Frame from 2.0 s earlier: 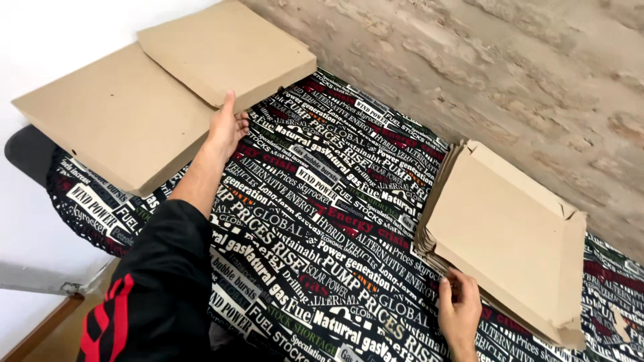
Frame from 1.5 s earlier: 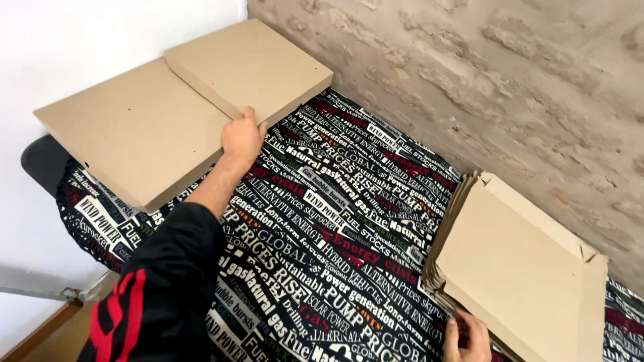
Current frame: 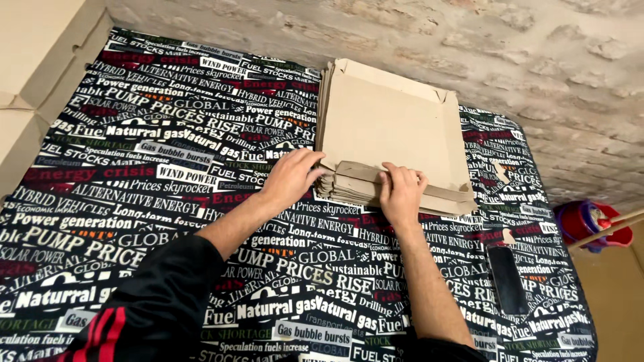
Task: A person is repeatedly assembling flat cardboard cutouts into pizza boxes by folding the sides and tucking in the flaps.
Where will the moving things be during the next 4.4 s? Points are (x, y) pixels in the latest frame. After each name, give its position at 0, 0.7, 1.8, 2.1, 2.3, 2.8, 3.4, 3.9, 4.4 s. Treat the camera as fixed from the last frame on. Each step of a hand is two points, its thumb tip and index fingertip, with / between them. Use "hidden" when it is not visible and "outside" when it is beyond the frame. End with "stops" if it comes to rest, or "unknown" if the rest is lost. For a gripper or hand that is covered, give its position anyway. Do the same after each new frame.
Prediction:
foldable cardboard pizza box: (392, 131) (403, 129) (375, 146) (362, 136) (374, 146) (379, 150) (388, 136) (395, 138) (393, 140)
left hand: (323, 170)/(324, 158) (331, 165)/(333, 164) (289, 160)/(293, 130) (312, 167)/(312, 161) (349, 190)/(344, 187) (364, 207)/(364, 204) (313, 176)/(310, 173) (332, 176)/(330, 174) (311, 160)/(319, 149)
right hand: (383, 175)/(384, 166) (376, 178)/(380, 173) (360, 205)/(353, 204) (395, 189)/(388, 187) (426, 185)/(426, 174) (383, 217)/(374, 211) (382, 193)/(374, 181) (369, 190)/(376, 172) (379, 195)/(367, 189)

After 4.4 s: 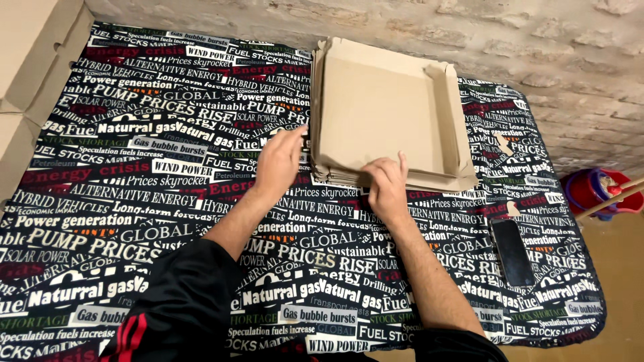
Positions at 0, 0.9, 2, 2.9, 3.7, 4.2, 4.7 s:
foldable cardboard pizza box: (384, 116) (381, 118) (382, 118) (385, 121) (387, 119) (345, 123) (380, 115)
left hand: (303, 143)/(309, 131) (306, 146)/(309, 135) (308, 157)/(305, 133) (296, 145)/(300, 138) (314, 149)/(311, 146) (274, 135)/(279, 122) (328, 167)/(340, 159)
right hand: (375, 173)/(362, 169) (367, 175)/(365, 161) (351, 186)/(359, 172) (366, 173)/(367, 171) (366, 172)/(365, 171) (374, 178)/(373, 180) (366, 179)/(365, 164)

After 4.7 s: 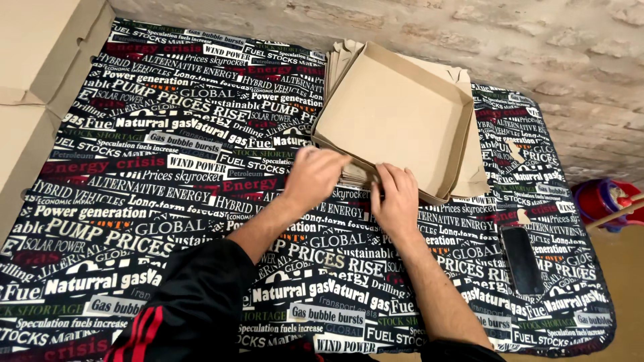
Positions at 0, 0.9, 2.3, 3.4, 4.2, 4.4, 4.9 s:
foldable cardboard pizza box: (393, 119) (389, 120) (395, 120) (390, 115) (409, 142) (408, 134) (405, 123)
left hand: (340, 168)/(352, 160) (306, 145)/(302, 127) (312, 152)/(315, 130) (324, 160)/(318, 156) (339, 168)/(327, 128) (334, 147)/(327, 130) (334, 143)/(325, 128)
right hand: (377, 182)/(377, 167) (373, 181)/(378, 163) (365, 157)/(360, 153) (418, 53)/(418, 63) (481, 221)/(475, 209) (471, 206)/(455, 204) (449, 198)/(471, 197)

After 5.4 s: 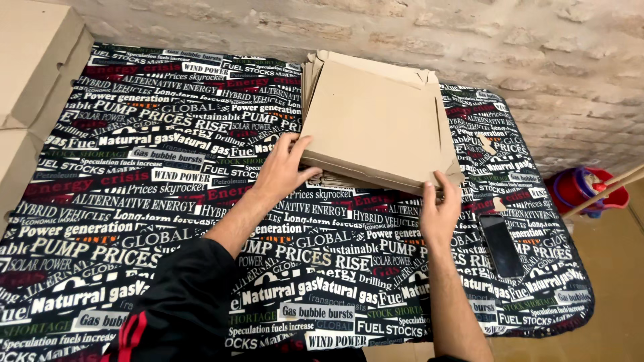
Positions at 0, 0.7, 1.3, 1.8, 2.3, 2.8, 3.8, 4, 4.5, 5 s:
foldable cardboard pizza box: (376, 121) (163, 134) outside outside outside (7, 147) stops
left hand: (322, 171)/(310, 136) (27, 246)/outside outside outside outside (235, 192)/(235, 172) (327, 175)/(324, 161) (328, 176)/(325, 160) (333, 178)/(326, 159) (335, 180)/(333, 165)
right hand: (428, 185)/(434, 172) (381, 155)/(380, 110) (302, 186)/(297, 168) (335, 181)/(332, 168) (364, 182)/(370, 166) (366, 174)/(365, 166) (372, 171)/(367, 165) stops

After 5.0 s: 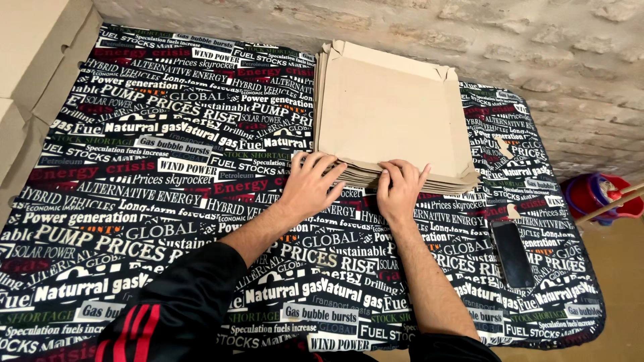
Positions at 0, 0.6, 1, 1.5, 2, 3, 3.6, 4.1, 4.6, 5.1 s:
left hand: (344, 180)/(344, 165) (333, 176)/(331, 160) (326, 173)/(324, 153) (336, 164)/(330, 150) (337, 152)/(335, 150) (325, 152)/(326, 145) (327, 169)/(328, 156) (326, 155)/(328, 152) (325, 156)/(327, 153) (324, 151)/(323, 151)
right hand: (385, 171)/(380, 167) (386, 153)/(386, 150) (379, 159)/(383, 145) (374, 163)/(380, 145) (374, 165)/(380, 146) (363, 171)/(370, 166) (362, 168)/(369, 166) (361, 163)/(372, 163) (366, 163)/(368, 165) (366, 154)/(370, 157)

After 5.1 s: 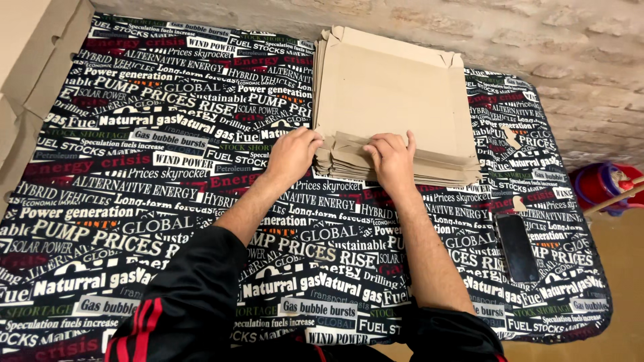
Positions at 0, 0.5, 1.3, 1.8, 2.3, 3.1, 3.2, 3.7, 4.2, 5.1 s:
cardboard pizza box cutout: (393, 99) (399, 96) (366, 128) (324, 112) (360, 106) (364, 109) (364, 108) (371, 108) (328, 110) (362, 103)
left hand: (322, 142)/(321, 142) (347, 137)/(339, 136) (294, 135)/(301, 130) (321, 172)/(317, 170) (348, 182)/(353, 176) (302, 173)/(302, 172) (307, 172)/(307, 171) (319, 169)/(320, 166) (289, 150)/(289, 143) (288, 165)/(283, 150)
right hand: (365, 145)/(370, 148) (368, 147)/(369, 148) (355, 196)/(352, 200) (394, 160)/(393, 149) (398, 174)/(392, 166) (359, 177)/(356, 164) (358, 174)/(356, 163) (351, 174)/(350, 164) (371, 173)/(361, 176) (368, 170)/(367, 159)

